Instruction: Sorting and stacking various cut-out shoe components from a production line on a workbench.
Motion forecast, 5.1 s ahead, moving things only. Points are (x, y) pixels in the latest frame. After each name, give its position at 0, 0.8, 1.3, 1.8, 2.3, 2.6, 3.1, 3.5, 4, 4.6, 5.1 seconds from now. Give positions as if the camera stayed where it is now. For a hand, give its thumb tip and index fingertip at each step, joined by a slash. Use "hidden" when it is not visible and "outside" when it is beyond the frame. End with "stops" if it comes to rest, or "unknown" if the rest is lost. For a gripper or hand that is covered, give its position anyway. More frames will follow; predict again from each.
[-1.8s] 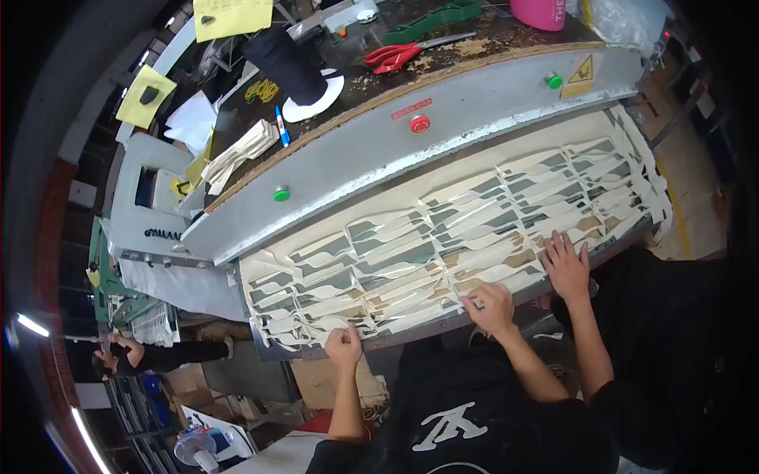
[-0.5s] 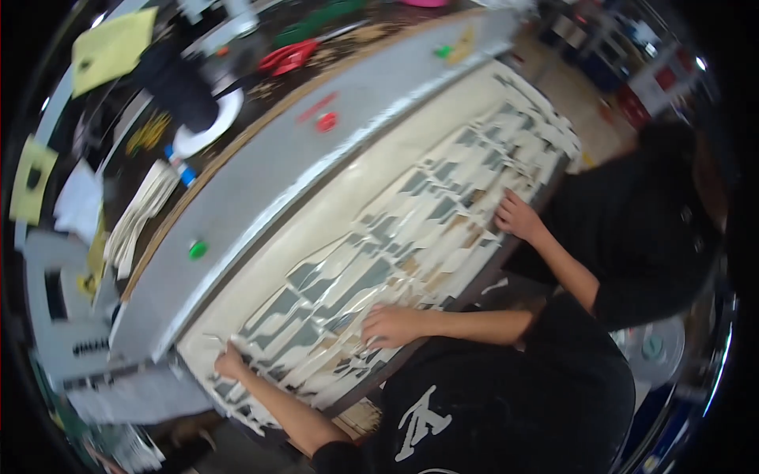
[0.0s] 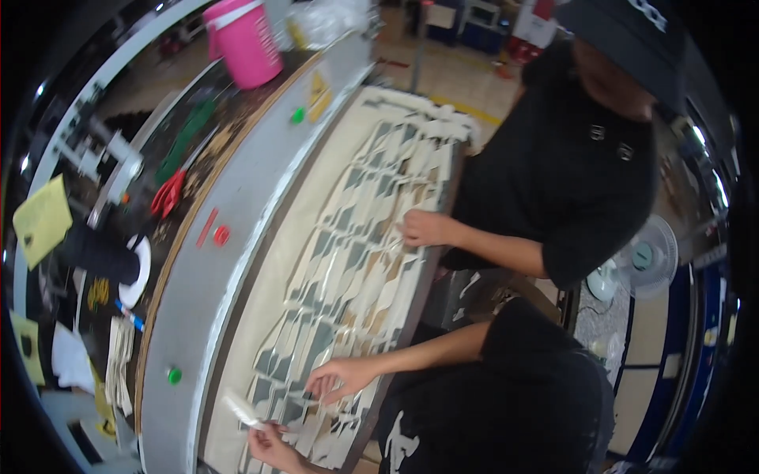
cream die-cut material sheet: (344, 273) (344, 273) (344, 273) (344, 273) (344, 273) (344, 273) (344, 273) (344, 273) (344, 273) (335, 302) (325, 279)
cream cut-out shoe strip: (243, 410) (325, 380) (324, 407) (168, 391) (123, 350) (125, 349) (128, 345) (127, 347) (126, 356) hidden hidden
left hand: (263, 421)/(265, 421) (327, 404)/(327, 405) (315, 435)/(310, 438) (151, 433)/(146, 429) (109, 385)/(106, 379) (128, 389)/(116, 357) (132, 385)/(125, 363) (129, 384)/(123, 369) (203, 463)/(189, 455) (332, 441)/(329, 449) (321, 432)/(332, 447)
right hand: (327, 402)/(312, 393) (329, 360)/(319, 358) (333, 372)/(325, 372) (179, 349)/(164, 346) (115, 325)/(114, 317) (138, 353)/(123, 336) (144, 348)/(126, 337) (145, 349)/(129, 336) (244, 416)/(227, 401) (378, 384)/(372, 370) (380, 349)/(378, 341)

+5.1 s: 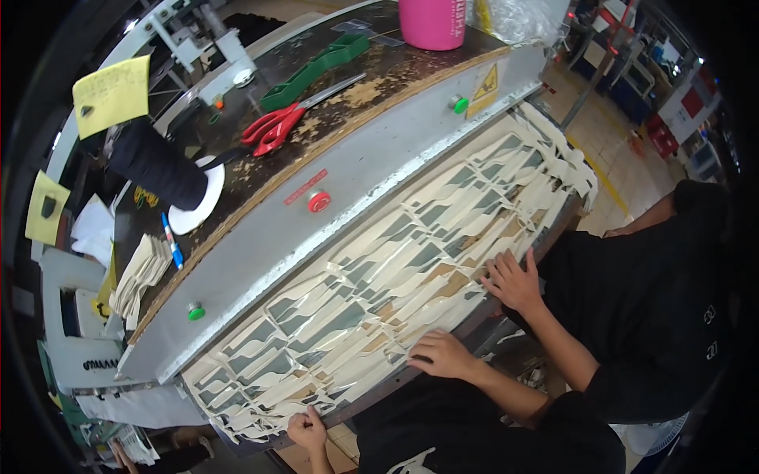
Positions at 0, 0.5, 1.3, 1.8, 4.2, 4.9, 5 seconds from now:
cream die-cut material sheet: (391, 273) (378, 286) (389, 284) (389, 292) (390, 331) (361, 333) (363, 329)
left hand: (309, 407)/(311, 424) (326, 398)/(327, 412) (243, 337)/(249, 336) (236, 325)/(243, 332) (259, 380)/(264, 387) (264, 445)/(264, 456) (266, 446)/(266, 458)
right hand: (410, 368)/(413, 359) (417, 340)/(423, 338) (480, 170)/(476, 174) (459, 155)/(470, 168) (487, 201)/(493, 208) (499, 260)/(512, 232) (502, 260)/(511, 234)

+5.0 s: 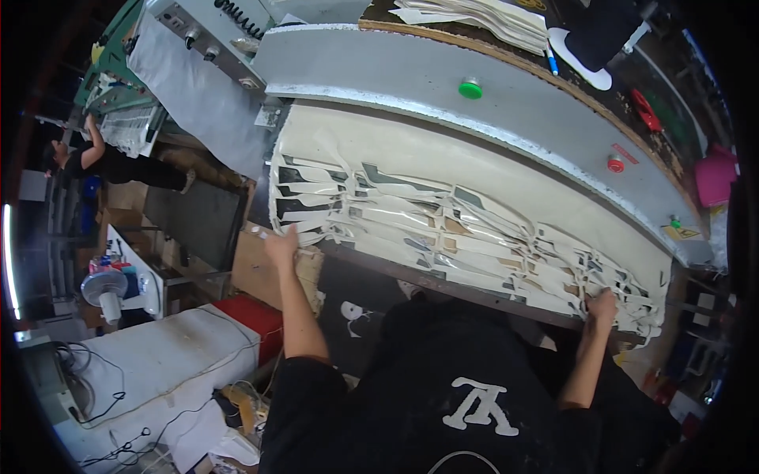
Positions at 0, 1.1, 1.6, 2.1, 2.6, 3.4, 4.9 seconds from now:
cream die-cut material sheet: (468, 219) (466, 225) (497, 223) (497, 223) (497, 223) (497, 223) (537, 242)
cream cut-out shoe strip: hidden (513, 295) (485, 244) (460, 27) (450, 14) (462, 16) hidden
left hand: (290, 222)/(274, 232) (346, 159)/(338, 166) (439, 251)/(436, 251) (429, 7)/(415, 5) outside (427, 206)/(426, 194) (358, 138)/(357, 153)
right hand: (585, 296)/(603, 291) (517, 304)/(531, 290) (499, 235)/(492, 205) (549, 39)/(540, 39) (522, 12)/outside (518, 214)/(528, 199) (645, 273)/(639, 284)

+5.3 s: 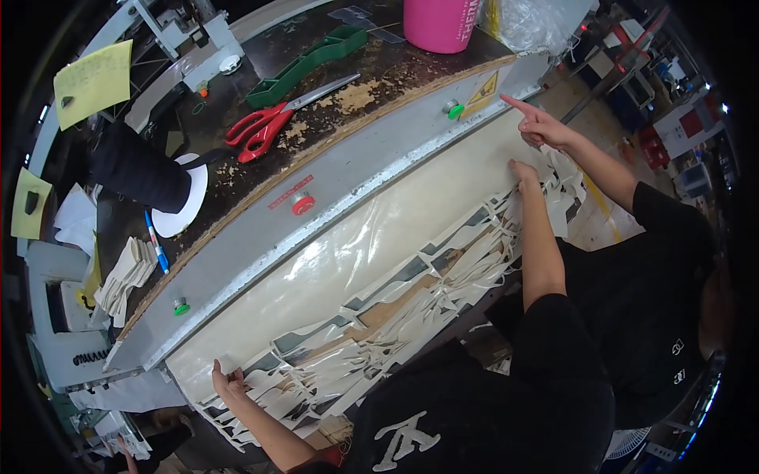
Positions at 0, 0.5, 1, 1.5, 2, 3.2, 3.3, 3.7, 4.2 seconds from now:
cream die-cut material sheet: (385, 282) (383, 276) (383, 282) (379, 281) (394, 285) (355, 294) (359, 291) (370, 279) (386, 288)
green metal cutting die: (306, 65) (306, 65) (306, 65) (306, 65) (306, 65) (306, 65) (306, 65) (306, 65) (324, 46)
left hand: (211, 358)/(222, 362) (216, 361)/(224, 369) (220, 362)/(227, 364) (222, 362)/(230, 367) (243, 359)/(243, 362) (208, 370)/(192, 379) (223, 359)/(210, 363) (256, 197)/(238, 202) (335, 57)/(330, 57)
right hand: (507, 158)/(511, 164) (512, 151)/(515, 159) (514, 166)/(518, 171) (509, 152)/(518, 160) (525, 169)/(531, 166) (382, 294)/(370, 266) (381, 310)/(372, 291) (376, 389)/(374, 373) (382, 386)/(374, 371)

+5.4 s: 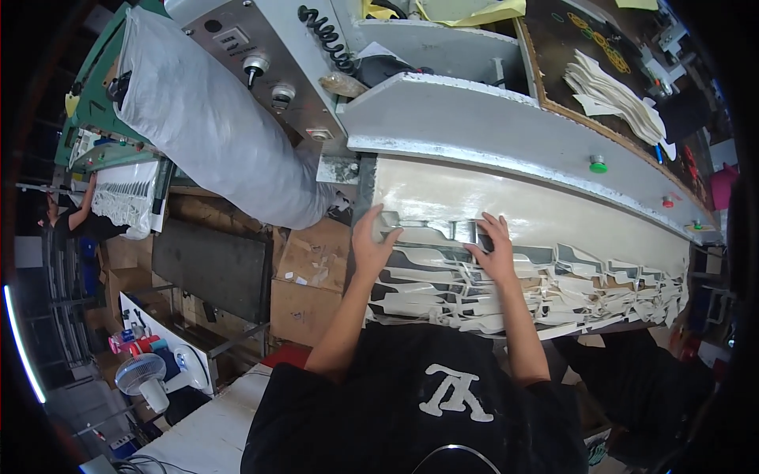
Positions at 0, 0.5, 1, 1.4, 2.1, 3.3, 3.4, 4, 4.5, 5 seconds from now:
cream die-cut material sheet: (528, 255) (528, 255) (528, 255) (528, 255) (534, 233) (537, 217) (538, 222) (533, 258) stops
green metal cutting die: (429, 230) (428, 231) (433, 231) (432, 231) (432, 171) (432, 171) (432, 171) (423, 245) (430, 233) (423, 217)
left hand: (400, 230)/(381, 206) (392, 231)/(377, 210) (392, 231)/(378, 210) (391, 232)/(377, 211) (475, 284)/(480, 265) (481, 274)/(485, 258) (479, 278)/(483, 260) (466, 258)/(469, 233) (441, 255)/(442, 222) (388, 202)/(376, 201)
right hand: (468, 246)/(477, 221) (465, 247)/(475, 222) (466, 248)/(476, 221) (465, 247)/(475, 223) (560, 161)/(562, 175) (485, 276)/(505, 258) (484, 283)/(502, 266) (468, 279)/(477, 272) (449, 267)/(463, 247) (459, 244)/(464, 235)

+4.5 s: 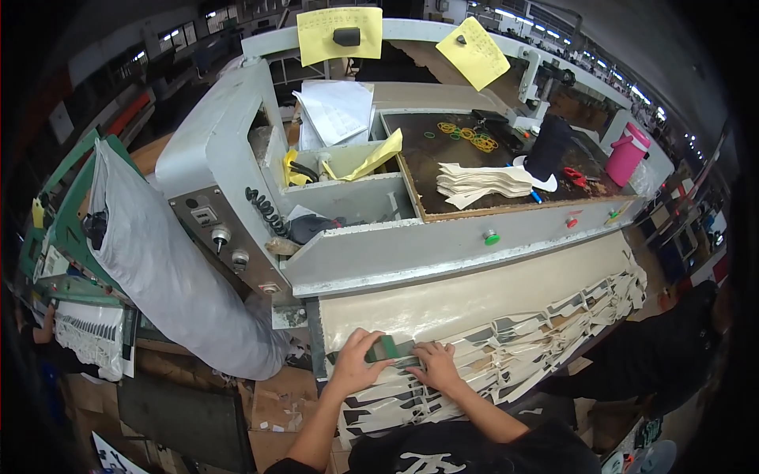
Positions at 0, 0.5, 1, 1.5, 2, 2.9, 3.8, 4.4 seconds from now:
cream die-cut material sheet: (486, 332) (486, 332) (486, 332) (486, 332) (486, 332) (486, 332) (486, 332) (470, 319)
green metal cutting die: (379, 350) (370, 339) (378, 325) (376, 338) (375, 341) (375, 336) (385, 328) (364, 296)
left hand: (391, 361)/(383, 336) (337, 333)/(328, 335) (353, 341)/(336, 323) (346, 351)/(331, 336) (342, 352)/(332, 345) (341, 349)/(332, 340) (355, 340)/(347, 330) (427, 383)/(428, 367)
right hand: (406, 372)/(412, 352) (405, 349)/(406, 341) (412, 325)/(410, 306) (414, 339)/(408, 322) (415, 340)/(413, 326) (418, 336)/(416, 321) (419, 324)/(418, 314) (447, 269)/(456, 275)

